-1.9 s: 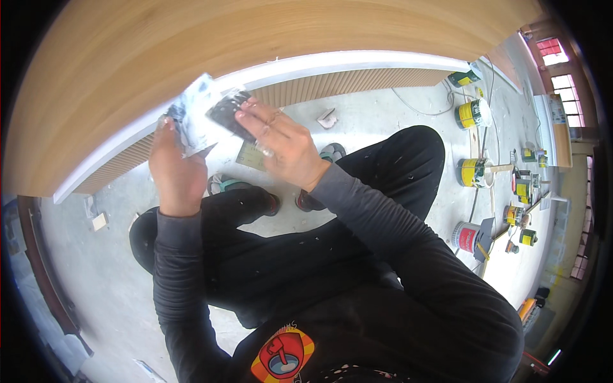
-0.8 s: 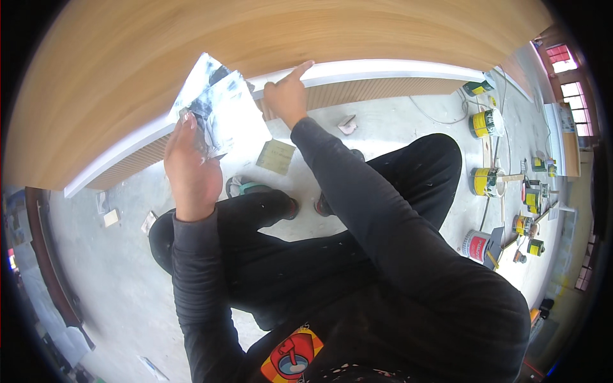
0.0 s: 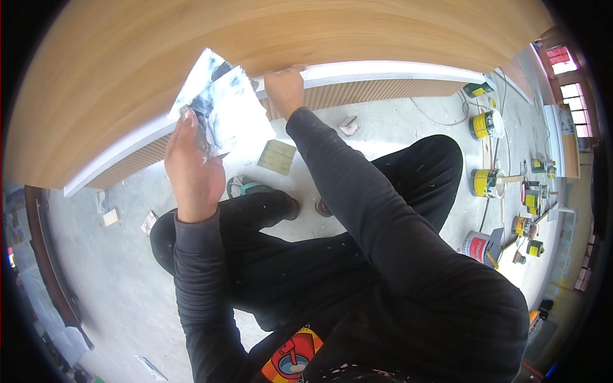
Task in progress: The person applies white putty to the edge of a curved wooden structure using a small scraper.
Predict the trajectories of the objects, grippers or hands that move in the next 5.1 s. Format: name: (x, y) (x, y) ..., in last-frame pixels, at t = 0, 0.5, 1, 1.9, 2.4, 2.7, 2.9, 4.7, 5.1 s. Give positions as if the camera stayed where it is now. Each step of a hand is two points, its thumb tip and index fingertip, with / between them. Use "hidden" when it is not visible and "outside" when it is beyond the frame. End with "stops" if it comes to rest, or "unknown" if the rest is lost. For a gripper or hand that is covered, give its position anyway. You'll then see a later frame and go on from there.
wide putty-covered metal scraper: (233, 115) (225, 114) (229, 117) (231, 105) (242, 104) (213, 106) (216, 129) hidden hidden
small dark metal scraper: (203, 79) (188, 83) hidden hidden hidden (250, 76) (251, 108) (268, 77) (266, 76)
left hand: (185, 118)/(197, 102) (198, 135)/(186, 114) (172, 107)/(180, 87) (167, 90)/(186, 63) (189, 77)/(207, 52) (163, 122)/(180, 98) (175, 141)/(193, 119) unknown
right hand: (270, 73)/(307, 69) (274, 135)/(273, 125) (321, 170)/(310, 166) (297, 171)/(282, 153) (310, 154)/(305, 147) (272, 112)/(242, 122) (281, 93)/(232, 101) (281, 69)/(279, 70) (275, 69)/(272, 66)

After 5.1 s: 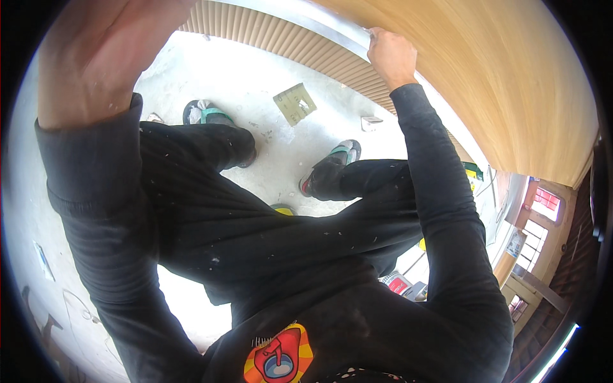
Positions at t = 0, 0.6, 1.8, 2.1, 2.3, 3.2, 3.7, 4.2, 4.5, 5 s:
small dark metal scraper: (359, 34) (355, 36) (327, 18) (323, 16) (344, 13) outside (301, 3) (289, 3) (292, 25) outside
right hand: (374, 37)/(370, 33) (375, 47)/(365, 37) (346, 23)/(341, 18) (347, 26)/(338, 21) (367, 22)/(352, 9) (339, 2)/outside (318, 7)/(315, 5) (311, 5)/(304, 1) (313, 15)/(307, 9) outside

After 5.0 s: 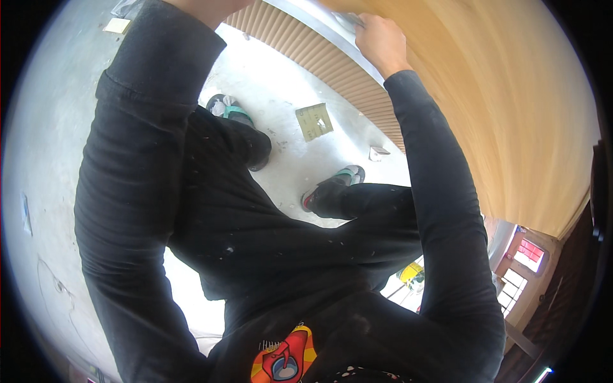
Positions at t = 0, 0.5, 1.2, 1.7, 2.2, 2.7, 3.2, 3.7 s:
small dark metal scraper: (348, 21) (326, 14) (372, 35) (358, 39) (367, 35) (342, 27) (329, 57) (377, 48)
right hand: (359, 27)/(357, 21) (344, 20)/(339, 15) (383, 43)/(381, 36) (371, 47)/(367, 43) (380, 46)/(373, 37) (357, 33)/(352, 28) (349, 54)/(343, 45) (390, 56)/(385, 50)

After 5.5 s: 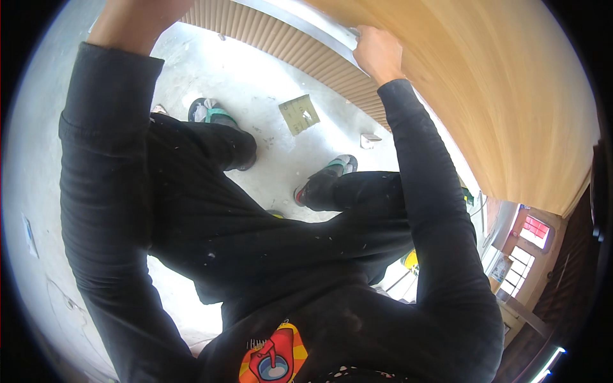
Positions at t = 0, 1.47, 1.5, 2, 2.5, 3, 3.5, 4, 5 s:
wide putty-covered metal scraper: hidden (352, 74) (354, 76) (360, 71) outside outside hidden hidden hidden
small dark metal scraper: (349, 34) (415, 87) (413, 87) (410, 85) (423, 86) (377, 49) (337, 22) (335, 21) (313, 5)
right hand: (365, 42)/(358, 36) (423, 105)/(421, 90) (422, 105)/(420, 90) (417, 102)/(413, 87) (429, 102)/(427, 96) (387, 55)/(387, 46) (356, 31)/(353, 30) (352, 31)/(345, 25) (326, 9)/(328, 4)

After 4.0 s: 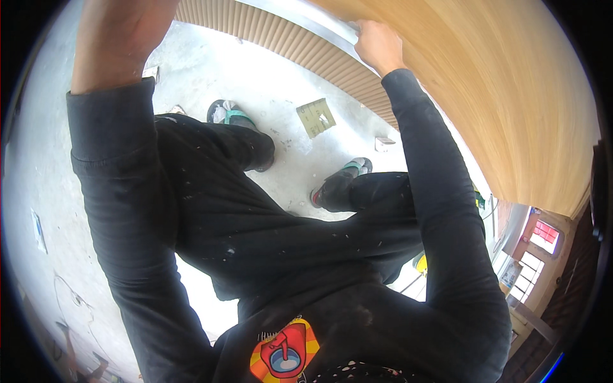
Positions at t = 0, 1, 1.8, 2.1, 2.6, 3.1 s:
small dark metal scraper: (349, 27) (328, 12) (328, 8) outside outside outside
right hand: (365, 37)/(358, 31) (340, 15)/(342, 11) (339, 13)/(334, 3) outside outside outside

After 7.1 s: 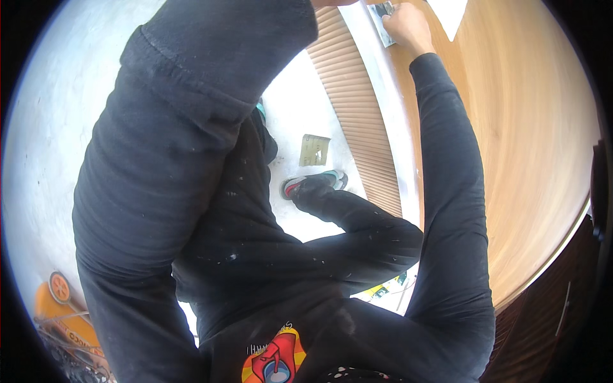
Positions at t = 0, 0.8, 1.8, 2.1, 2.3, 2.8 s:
wide putty-covered metal scraper: hidden hidden hidden (421, 10) outside (394, 1)
small dark metal scraper: (384, 23) (383, 20) (363, 4) (317, 55) (304, 103) (374, 40)
right hand: (392, 17)/(391, 17) (383, 12)/(378, 9) (375, 3)/outside (332, 54)/(335, 48) (309, 105)/(313, 100) (375, 49)/(378, 46)

